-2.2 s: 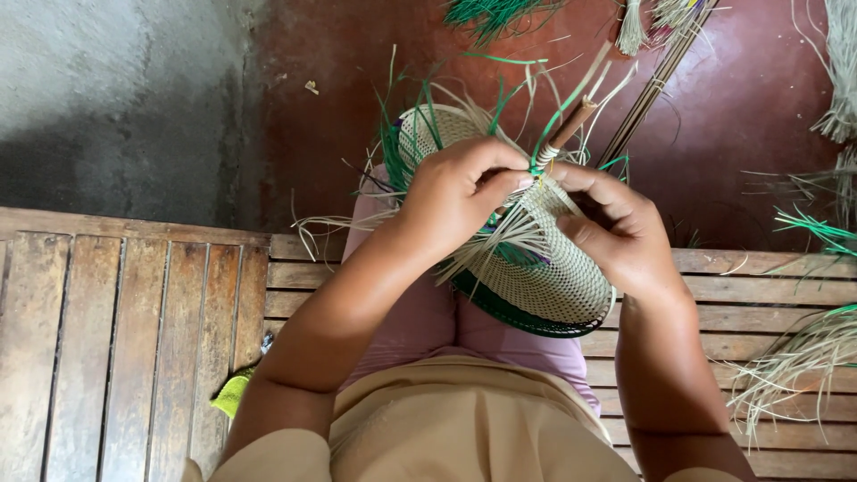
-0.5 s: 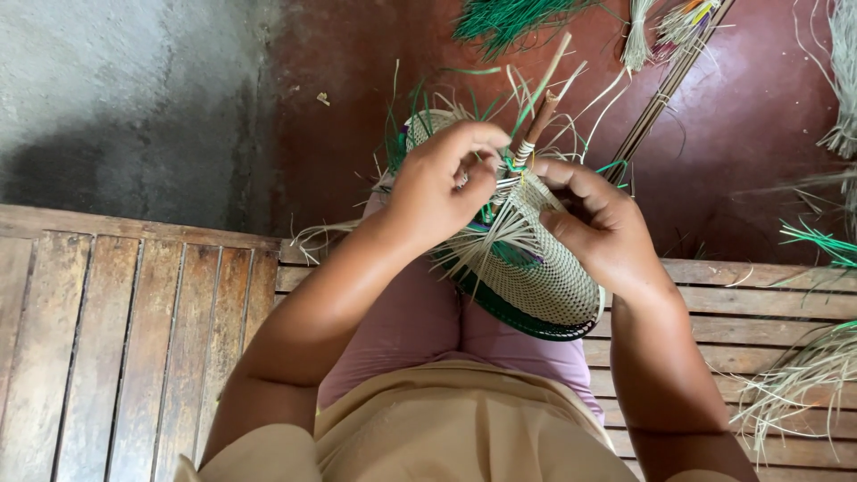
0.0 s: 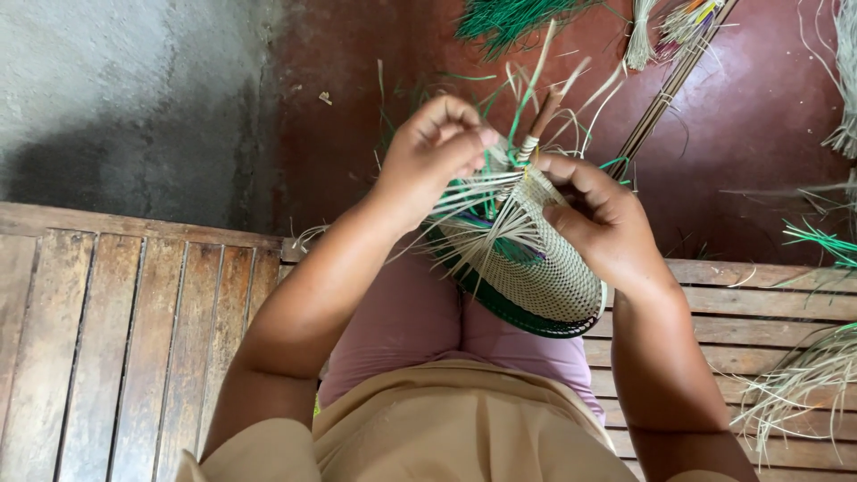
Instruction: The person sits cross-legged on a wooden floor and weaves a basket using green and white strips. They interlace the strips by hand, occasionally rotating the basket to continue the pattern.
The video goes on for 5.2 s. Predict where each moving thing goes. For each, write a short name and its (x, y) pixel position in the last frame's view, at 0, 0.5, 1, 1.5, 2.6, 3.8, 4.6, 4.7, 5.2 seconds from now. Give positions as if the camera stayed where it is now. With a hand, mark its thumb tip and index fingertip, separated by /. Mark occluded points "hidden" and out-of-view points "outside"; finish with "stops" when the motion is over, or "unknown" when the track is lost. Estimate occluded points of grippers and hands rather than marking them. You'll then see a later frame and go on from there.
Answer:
round green and white woven piece with stick handle: (501, 233) (497, 231) (494, 228) (500, 221) (499, 247) (472, 267) (463, 250) (466, 252) (467, 261)
left hand: (488, 138)/(480, 127) (475, 133)/(471, 122) (481, 118)/(470, 113) (407, 85)/(395, 84) (502, 188)/(506, 173) (489, 245)/(485, 154) (452, 230)/(448, 161) (456, 234)/(455, 163) (466, 220)/(468, 189)
right hand: (542, 210)/(533, 161) (535, 210)/(524, 161) (553, 205)/(537, 158) (572, 209)/(558, 159) (513, 217)/(510, 188) (504, 203)/(498, 203) (494, 206)/(507, 215) (496, 200)/(507, 185) (491, 211)/(492, 198)

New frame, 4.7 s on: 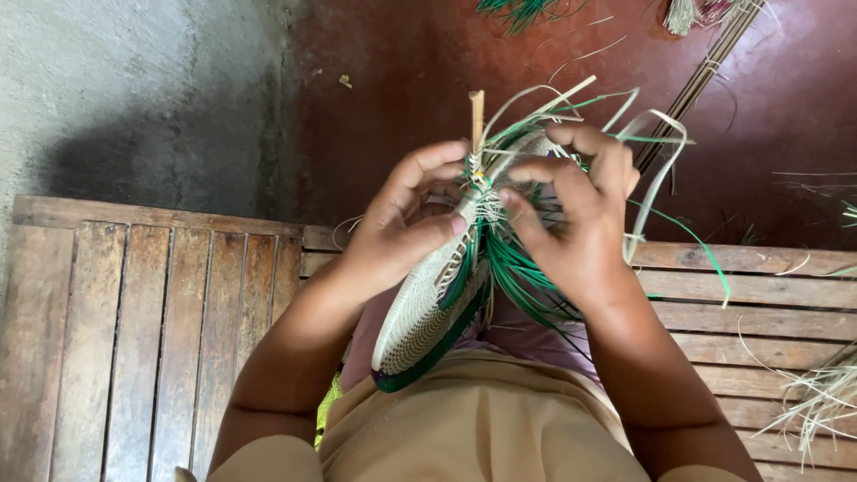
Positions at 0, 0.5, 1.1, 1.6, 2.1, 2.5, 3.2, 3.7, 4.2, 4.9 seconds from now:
round green and white woven piece with stick handle: (473, 245) (472, 256) (466, 255) (463, 257) (453, 245) (455, 244) (454, 246) (457, 248) (573, 220) (534, 212)
left hand: (462, 226)/(461, 151) (471, 213)/(473, 180) (470, 172)/(474, 170) (473, 223)/(452, 140) (453, 202)/(447, 135) (460, 208)/(454, 140) (461, 215)/(453, 139) (473, 221)/(459, 143) (572, 183)/(527, 71) (569, 153)/(589, 143)
right hand: (504, 190)/(516, 174) (497, 203)/(498, 189) (495, 212)/(494, 187) (502, 200)/(492, 183) (473, 231)/(475, 223) (475, 221)/(481, 221) (483, 229)/(485, 229) (510, 245)/(510, 247) (651, 147)/(647, 140) (605, 185)/(619, 172)

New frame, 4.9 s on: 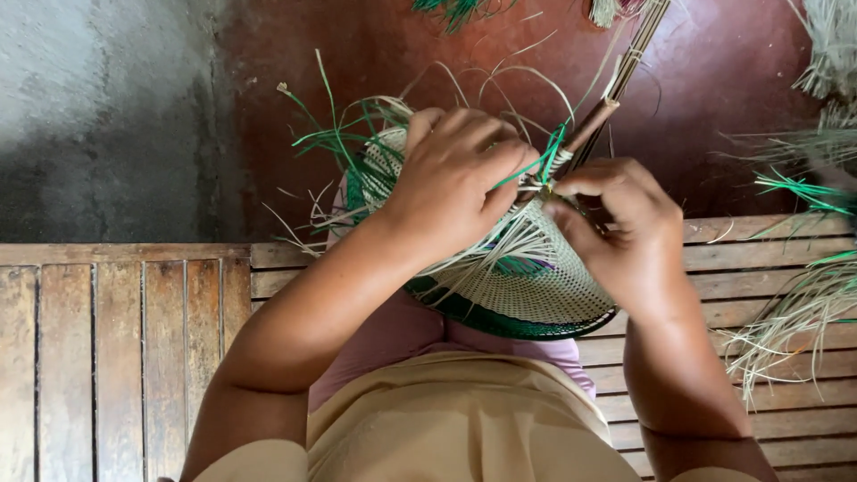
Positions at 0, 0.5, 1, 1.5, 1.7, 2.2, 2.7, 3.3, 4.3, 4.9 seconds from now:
round green and white woven piece with stick handle: (485, 234) (465, 230) (469, 234) (474, 239) (482, 244) (491, 263) (512, 305) (523, 312) (728, 107) outside
left hand: (512, 174)/(528, 164) (515, 177)/(517, 166) (523, 170)/(514, 164) (521, 183)/(516, 176) (528, 186)/(520, 173) (544, 213)/(526, 197) (531, 220)/(523, 211) (534, 213)/(531, 194) (241, 261)/(228, 227) (260, 349)/(246, 273)
right hand: (548, 202)/(559, 190) (540, 178)/(549, 181) (535, 179)/(548, 181) (544, 214)/(538, 216) (562, 227)/(546, 240) (551, 214)/(561, 188) (568, 227)/(559, 207) (586, 238)/(574, 222) (735, 110)/(732, 107) (768, 20)/(728, 20)

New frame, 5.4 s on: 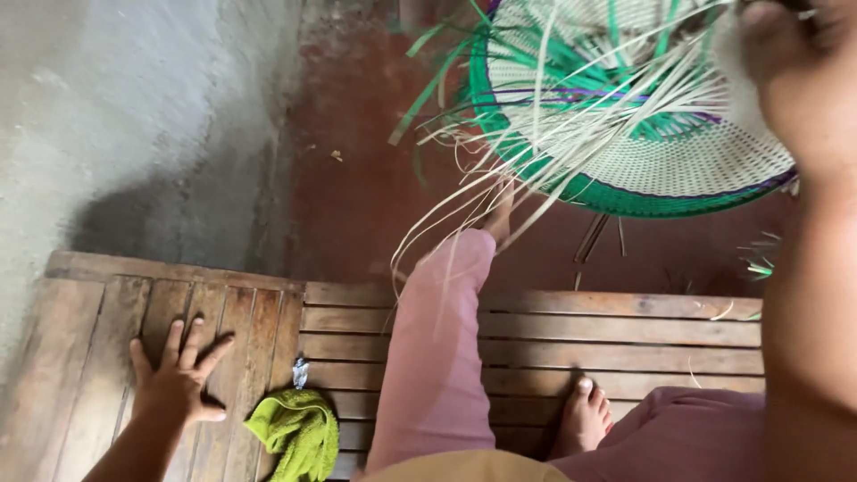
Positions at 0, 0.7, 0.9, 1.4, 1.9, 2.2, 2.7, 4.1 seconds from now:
round green and white woven piece with stick handle: (636, 94) (587, 311) (575, 393) outside outside outside outside (522, 461)
left hand: (228, 421)/(232, 333) (213, 404)/(219, 321) (221, 341)/(222, 308) outside (563, 463)/(564, 474) (542, 425)/(541, 416) (536, 419)/(540, 412) (515, 377)/(517, 371)
right hand: (770, 8)/(755, 3) (667, 206)/(655, 171) (647, 301)/(627, 253) (583, 395)/(561, 364) (617, 436)/(591, 417) (578, 414)/(575, 396) (562, 400)/(565, 405) (541, 383)/(543, 386)

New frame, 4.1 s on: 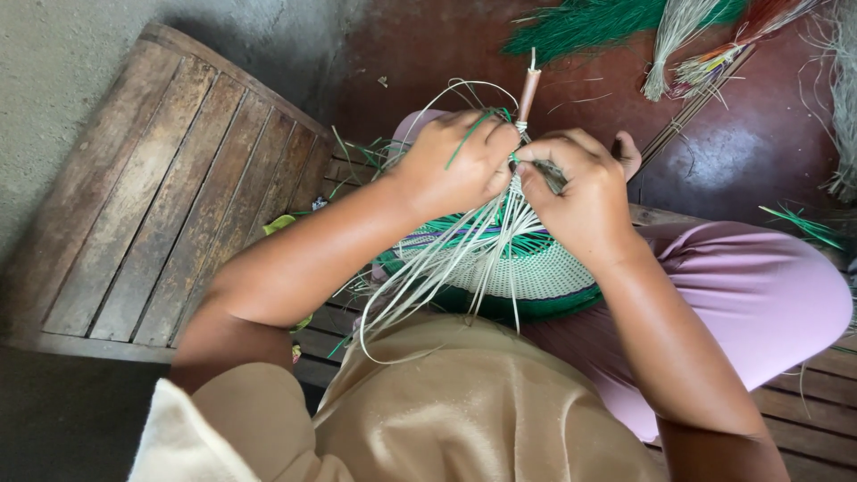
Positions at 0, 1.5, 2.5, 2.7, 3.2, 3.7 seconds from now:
left hand: (500, 155)/(502, 147) (509, 160)/(508, 150) (515, 168)/(513, 157) (512, 170)/(512, 158) (510, 168)/(508, 158) (509, 172)/(516, 157)
right hand: (521, 167)/(522, 160) (534, 166)/(540, 159) (524, 181)/(531, 167) (530, 178)/(531, 165) (519, 184)/(519, 174) (536, 183)/(537, 185)

